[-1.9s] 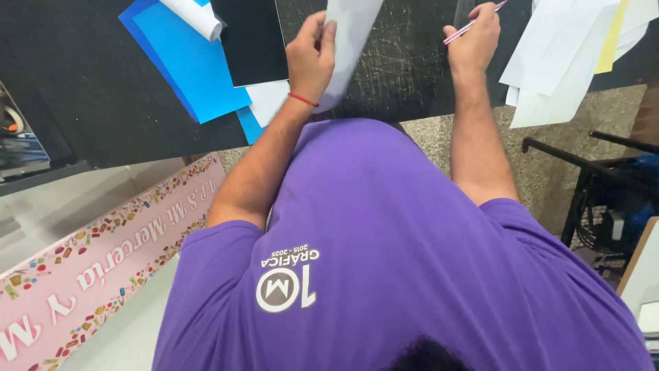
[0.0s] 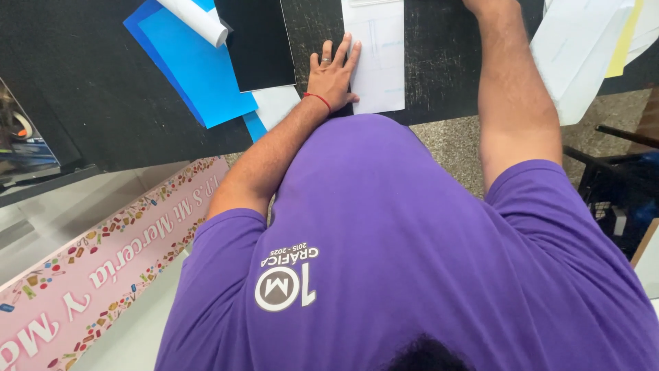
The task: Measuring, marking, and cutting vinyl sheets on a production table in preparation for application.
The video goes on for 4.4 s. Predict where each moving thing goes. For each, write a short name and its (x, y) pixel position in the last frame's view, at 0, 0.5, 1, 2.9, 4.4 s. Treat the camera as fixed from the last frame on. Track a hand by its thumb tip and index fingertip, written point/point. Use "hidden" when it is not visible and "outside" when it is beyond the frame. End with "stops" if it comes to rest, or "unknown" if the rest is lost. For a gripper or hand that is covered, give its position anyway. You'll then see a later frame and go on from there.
pink pen: hidden (435, 86) (460, 77) (415, 13) (537, 120)
clear plastic ruler: hidden (410, 45) (447, 56) (457, 38) (457, 38)
long white-backed vinyl sheet: (375, 49) (375, 49) (375, 49) (375, 49) (578, 74)
black vinyl sheet with white backing: (257, 41) (257, 41) (257, 41) (257, 41) (370, 49)
left hand: (356, 101)/(358, 42) (383, 91)/(366, 34) (366, 109)/(367, 49) (362, 115)/(370, 56) (352, 77)/(351, 68)

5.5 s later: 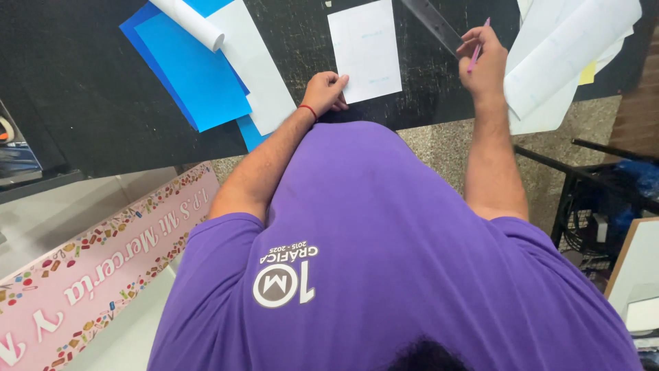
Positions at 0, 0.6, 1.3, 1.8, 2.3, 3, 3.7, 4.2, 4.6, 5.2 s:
pink pen: (479, 44) (438, 18) (437, 78) (411, 94) (473, 72) (372, 56) (386, 46) (393, 46) (408, 47) (570, 77)
clear plastic ruler: (430, 21) (386, 25) (393, 51) (382, 56) (454, 57) stops
black vinyl sheet with white backing: (364, 52) (367, 52) (363, 43) (367, 46) (373, 65) (369, 64) (369, 64) (369, 64) (371, 60) (568, 34)
left hand: (349, 76)/(342, 89) (349, 76)/(343, 89) (354, 77)/(352, 85) (357, 77)/(355, 85) (352, 89)/(345, 99) (352, 89)/(347, 103) (352, 89)/(346, 104) (353, 89)/(348, 103) (351, 90)/(346, 95) (263, 87)/(225, 68)
right hand: (467, 53)/(462, 41) (419, 14)/(431, 14) (413, 88)/(423, 72) (394, 103)/(403, 91) (446, 68)/(458, 60) (363, 59)/(357, 56) (377, 51)/(374, 49) (385, 49)/(382, 48) (395, 43)/(388, 40) (561, 50)/(556, 58)

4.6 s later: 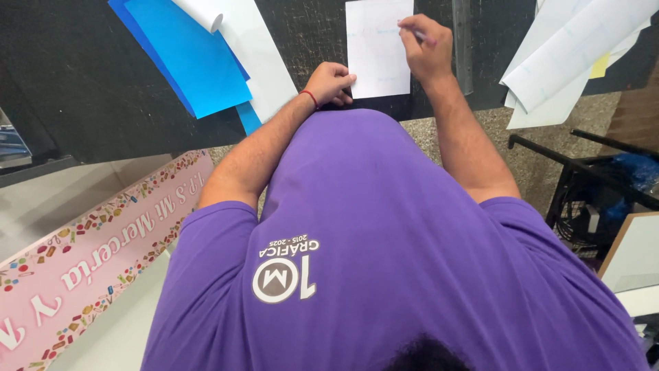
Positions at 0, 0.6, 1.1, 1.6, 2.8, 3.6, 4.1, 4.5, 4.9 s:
pink pen: (418, 34) (584, 73) (543, 87) (492, 65) (449, 12) (434, 71) (433, 71) (496, 61) (406, 52)
clear plastic ruler: (462, 41) (462, 41) (462, 41) (469, 38) (401, 7) (413, 35) (410, 40) (484, 48) (483, 43)
black vinyl sheet with white backing: (379, 47) (589, 27) (564, 49) (565, 66) stops
light blue vinyl sheet with white backing: (191, 55) (191, 55) (224, 77) (404, 46) (377, 32) (392, 29) (390, 34) (385, 39) (382, 34)
left hand: (356, 77)/(351, 83) (264, 72)/(224, 51) (254, 122)/(255, 128) (332, 72)/(326, 78) (346, 95)/(342, 104) (377, 82)/(376, 89) (377, 80)/(378, 90) (360, 94)/(361, 103) (358, 101)/(349, 113)
right hand: (405, 29)/(397, 26) (577, 43)/(571, 52) (527, 99)/(535, 82) (471, 57)/(481, 52) (437, 4)/(447, 1) (413, 87)/(421, 66) (406, 80)/(427, 68) (468, 55)/(487, 52) (395, 49)/(391, 41)

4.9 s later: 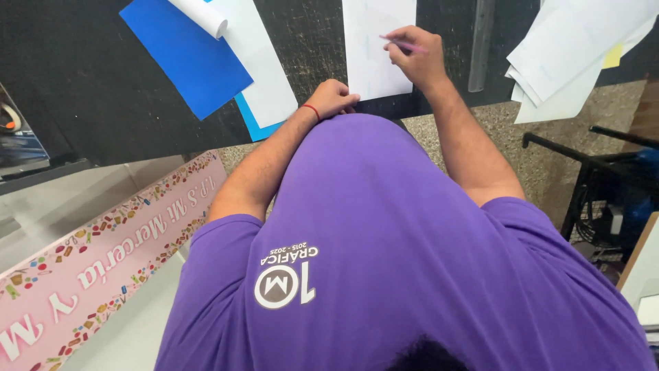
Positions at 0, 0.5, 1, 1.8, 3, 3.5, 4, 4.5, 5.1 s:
pink pen: (404, 44) (375, 14) (391, 2) outside (495, 54) (571, 84) (506, 62) (524, 60) (469, 40)
clear plastic ruler: (481, 41) (481, 41) (481, 41) (481, 41) (481, 41) (481, 41) (492, 21) (478, 25) (420, 23)
light blue vinyl sheet with white backing: (379, 33) (379, 33) (379, 33) (379, 33) (461, 16) (596, 14) (586, 32) stops
dark blue vinyl sheet with white backing: (186, 55) (186, 55) (186, 55) (186, 55) (186, 55) (186, 55) (236, 103) (347, 33) (365, 40)
left hand: (358, 96)/(349, 109) (359, 96)/(350, 108) (359, 95)/(351, 108) (361, 96)/(351, 108) (298, 56)/(290, 52) (254, 101)/(224, 87) (260, 145)/(264, 140) (302, 64)/(297, 66) (339, 83)/(340, 91)
right hand: (393, 41)/(388, 33) (366, 22)/(361, 18) (379, 8)/(376, 6) outside (483, 27)/(480, 40) (566, 86)/(548, 72) (476, 72)/(499, 56) (503, 75)/(512, 53) (442, 54)/(449, 36)

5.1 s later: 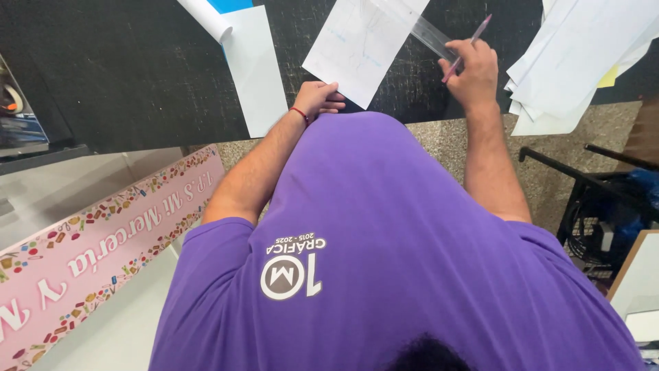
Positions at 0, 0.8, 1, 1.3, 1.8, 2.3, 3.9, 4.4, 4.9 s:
pink pen: (466, 48) (452, 38) (451, 38) (450, 39) (476, 53) (455, 67) (449, 31) stops
clear plastic ruler: (420, 28) (408, 8) (407, 9) (408, 10) (449, 24) (435, 35) (399, 33) stops
dark blue vinyl sheet with white backing: (366, 41) (366, 33) (366, 33) (366, 34) (377, 34) (393, 32) (367, 41) stops
left hand: (338, 83)/(339, 91) (336, 81)/(337, 89) (336, 81)/(337, 89) (337, 82)/(337, 90) (344, 91)/(349, 63) (364, 86)/(376, 55) (129, 120)/(127, 115) unknown
right hand: (441, 61)/(448, 44) (436, 48)/(438, 29) (436, 48)/(437, 29) (435, 50)/(438, 30) (443, 58)/(456, 44) (425, 70)/(440, 59) (339, 57)/(335, 42) (301, 102)/(296, 91) (276, 109)/(269, 94)

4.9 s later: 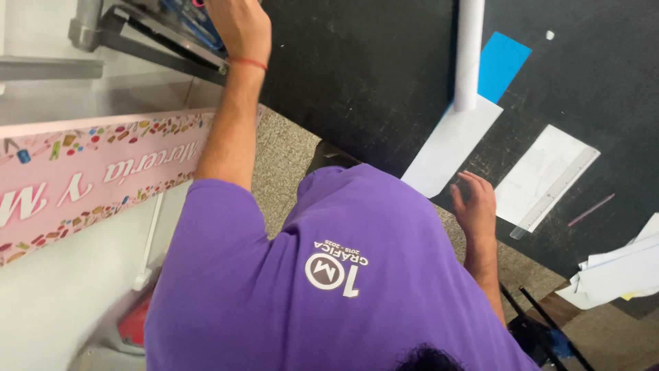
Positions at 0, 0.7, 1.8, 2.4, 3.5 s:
clear plastic ruler: (555, 194) (540, 189) (537, 195) (537, 192) (533, 197)
orange and black utility knife: hidden (518, 221) (528, 236) (531, 232) (543, 237)
right hand: (453, 187)/(459, 174) (501, 226)/(521, 232) (518, 229)/(528, 232) (518, 228)/(528, 235) (527, 233)/(539, 236)

